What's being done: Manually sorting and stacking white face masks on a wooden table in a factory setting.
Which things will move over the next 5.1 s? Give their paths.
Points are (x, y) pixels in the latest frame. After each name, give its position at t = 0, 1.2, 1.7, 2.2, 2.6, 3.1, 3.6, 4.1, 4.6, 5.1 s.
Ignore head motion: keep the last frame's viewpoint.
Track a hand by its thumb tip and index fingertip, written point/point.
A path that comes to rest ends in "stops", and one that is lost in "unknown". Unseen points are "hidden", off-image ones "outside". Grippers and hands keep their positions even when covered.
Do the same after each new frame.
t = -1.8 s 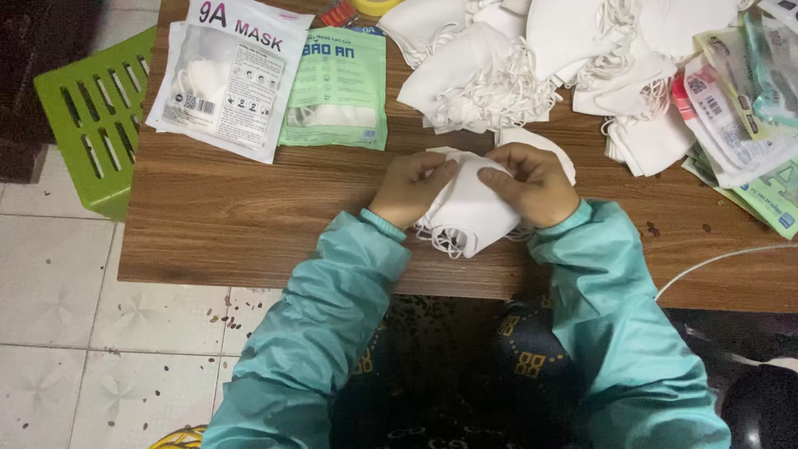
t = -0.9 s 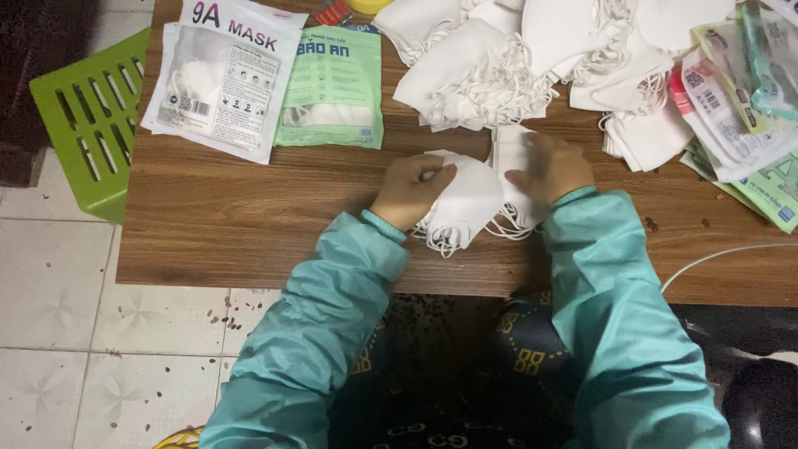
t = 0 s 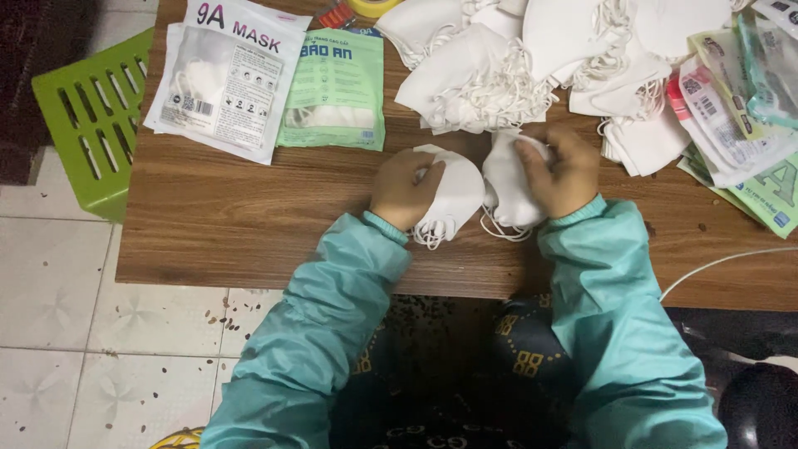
stack of white face masks: (446, 197) (447, 196) (457, 211) (462, 207) (465, 211) (461, 212) (447, 205) (459, 215) (461, 206) (460, 205)
white face mask: (514, 182) (520, 217) (481, 214) (466, 200) (468, 204) (465, 203) (454, 193) hidden hidden hidden
white face mask: hidden hidden hidden (518, 177) (518, 177) (516, 180) (515, 196) (474, 217) (465, 195) (462, 194)
left hand: (444, 163)/(440, 164) (440, 166)/(437, 163) (459, 170)/(463, 178) (450, 169)/(449, 174) (452, 173)/(452, 182) (450, 173)/(448, 181) (446, 165)/(443, 169) (462, 173)/(460, 183) (447, 166)/(445, 165) (436, 171)/(446, 133)
right hand: (522, 147)/(526, 138) (504, 178)/(503, 165) (475, 171)/(478, 166) (513, 171)/(526, 145) (512, 181)/(528, 150) (517, 177)/(523, 156) (525, 144)/(531, 133) (469, 172)/(472, 158) (513, 198)/(532, 166) (533, 193)/(530, 180)

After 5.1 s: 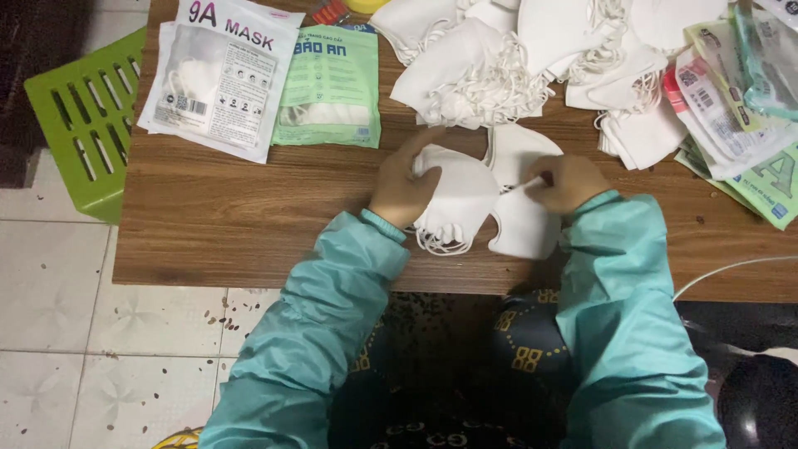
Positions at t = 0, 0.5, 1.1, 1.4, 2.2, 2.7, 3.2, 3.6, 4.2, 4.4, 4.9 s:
stack of white face masks: (454, 202) (444, 195) (459, 211) (462, 214) (453, 219) stops
white face mask: (524, 222) (502, 228) (470, 204) (472, 204) (457, 190) hidden hidden hidden hidden hidden hidden
white face mask: hidden hidden hidden (514, 157) (522, 156) (478, 193) (468, 194) (467, 191) (465, 191) (459, 189) hidden
white face mask: hidden hidden hidden hidden hidden hidden hidden (517, 158) (517, 158) (521, 163) (480, 175)
left hand: (433, 168)/(443, 130) (426, 168)/(442, 163) (463, 171)/(456, 176) (463, 170)/(458, 177) (423, 144)/(433, 136) (438, 145)/(453, 140) (451, 151)/(462, 149) (447, 149)/(457, 151) (446, 151)/(454, 152) (439, 149)/(449, 149) (434, 141)/(442, 139)
right hand: (531, 189)/(529, 176) (495, 193)/(476, 175) (499, 151)/(495, 131) (507, 171)/(532, 134) (547, 125)/(559, 121) (488, 158)/(492, 149) (477, 160)/(480, 154) (515, 160)/(533, 132) (524, 160)/(540, 126) (531, 156)/(559, 113) (491, 158)/(503, 128)

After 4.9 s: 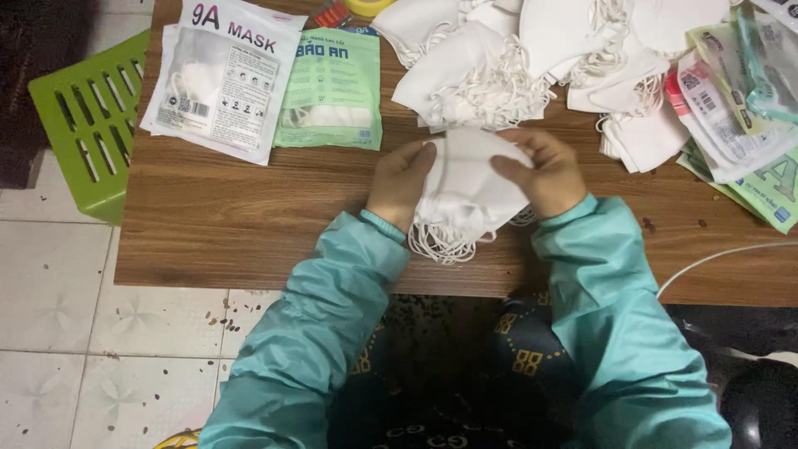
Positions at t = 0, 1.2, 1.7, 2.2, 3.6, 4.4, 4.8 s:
white face mask: (480, 177) (468, 188) (469, 190) (464, 190) hidden hidden hidden
white face mask: hidden (517, 160) (517, 160) (521, 167) (473, 208) (470, 203) (460, 197)
left hand: (434, 143)/(442, 141) (438, 149)/(448, 151) (439, 152)/(448, 155) (435, 151)/(444, 153) (454, 159)/(459, 163) (447, 163)/(454, 150) (441, 158)/(443, 147)
right hand: (492, 161)/(503, 131) (518, 175)/(544, 141) (517, 175)/(545, 150) (532, 155)/(544, 127) (475, 184)/(478, 165) (520, 178)/(550, 136) (545, 141)/(557, 127)

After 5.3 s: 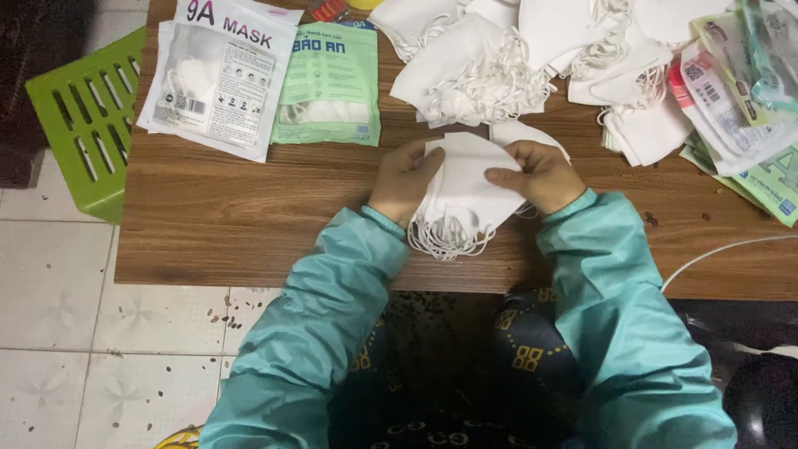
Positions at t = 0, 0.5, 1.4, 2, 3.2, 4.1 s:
white face mask: (474, 182) (471, 192) (463, 204) (463, 204) hidden hidden
white face mask: hidden hidden (524, 149) (527, 131) (454, 176) (454, 180)
left hand: (441, 148)/(449, 142) (443, 156)/(447, 144) (442, 173)/(455, 165) (442, 148)/(448, 165) (427, 146)/(430, 143) (429, 150)/(433, 164)
right hand: (484, 175)/(491, 163) (495, 154)/(496, 151) (549, 127)/(554, 119) (567, 114)/(574, 109) (518, 167)/(547, 132) (518, 158)/(538, 144)

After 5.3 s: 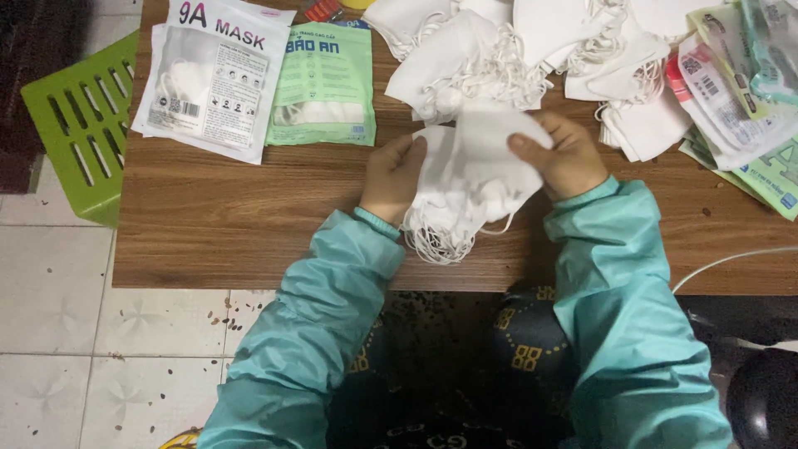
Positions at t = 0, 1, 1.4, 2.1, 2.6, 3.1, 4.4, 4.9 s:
white face mask: (499, 156) (460, 168) (431, 169) hidden hidden hidden hidden hidden
white face mask: hidden hidden (482, 150) (464, 173) (461, 185) (445, 179) hidden hidden
white face mask: hidden hidden hidden (518, 147) (516, 157) (508, 144) (449, 168) hidden
white face mask: hidden hidden hidden hidden hidden hidden (533, 132) (463, 174)
left hand: (420, 140)/(432, 143) (430, 138)/(444, 145) (422, 135)/(434, 138) (431, 146)/(436, 135) (430, 164)/(448, 160) (442, 143)/(446, 152) (425, 146)/(433, 142) (431, 143)/(442, 145)
right hand: (505, 136)/(514, 131) (487, 139)/(480, 134) (507, 121)/(500, 129) (529, 136)/(539, 126) (533, 159)/(546, 148) (512, 142)/(527, 135) (550, 127)/(558, 120) (479, 162)/(483, 151)

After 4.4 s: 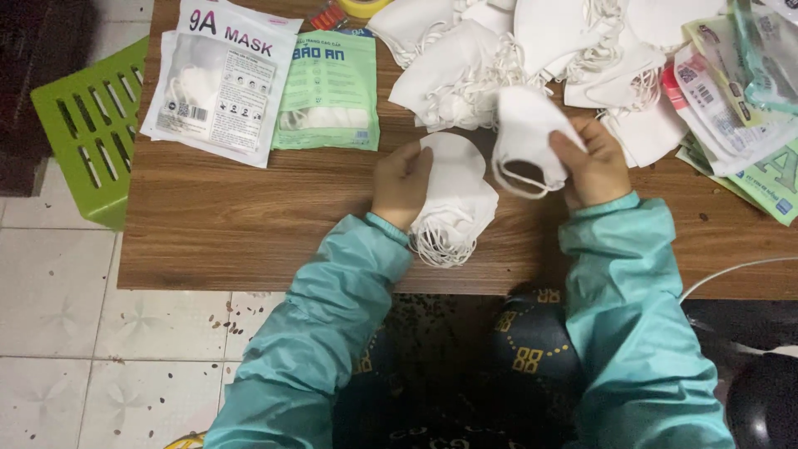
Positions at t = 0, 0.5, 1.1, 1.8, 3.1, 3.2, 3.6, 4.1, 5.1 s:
stack of white face masks: (453, 222) (453, 222) (453, 222) (445, 212) (518, 150) stops
white face mask: (534, 137) (465, 177) (418, 141) (414, 137) (444, 138) (449, 139) hidden hidden hidden
white face mask: hidden hidden hidden hidden (465, 193) (463, 192) (458, 189) (445, 173) (425, 157)
left hand: (428, 150)/(435, 146) (435, 147)/(445, 149) (386, 128)/(395, 124) (376, 121)/(388, 117) (432, 142)/(443, 140) (435, 145)/(449, 145) (447, 155)/(456, 149) (431, 149)/(441, 143) (414, 137)/(419, 129)
right hand: (550, 132)/(558, 126) (481, 166)/(485, 155) (454, 169)/(463, 143) (447, 212)/(457, 162) (471, 177)/(476, 162) (461, 171)/(467, 162) (470, 162)/(473, 155) (506, 163)/(539, 125) (516, 139)/(524, 120)

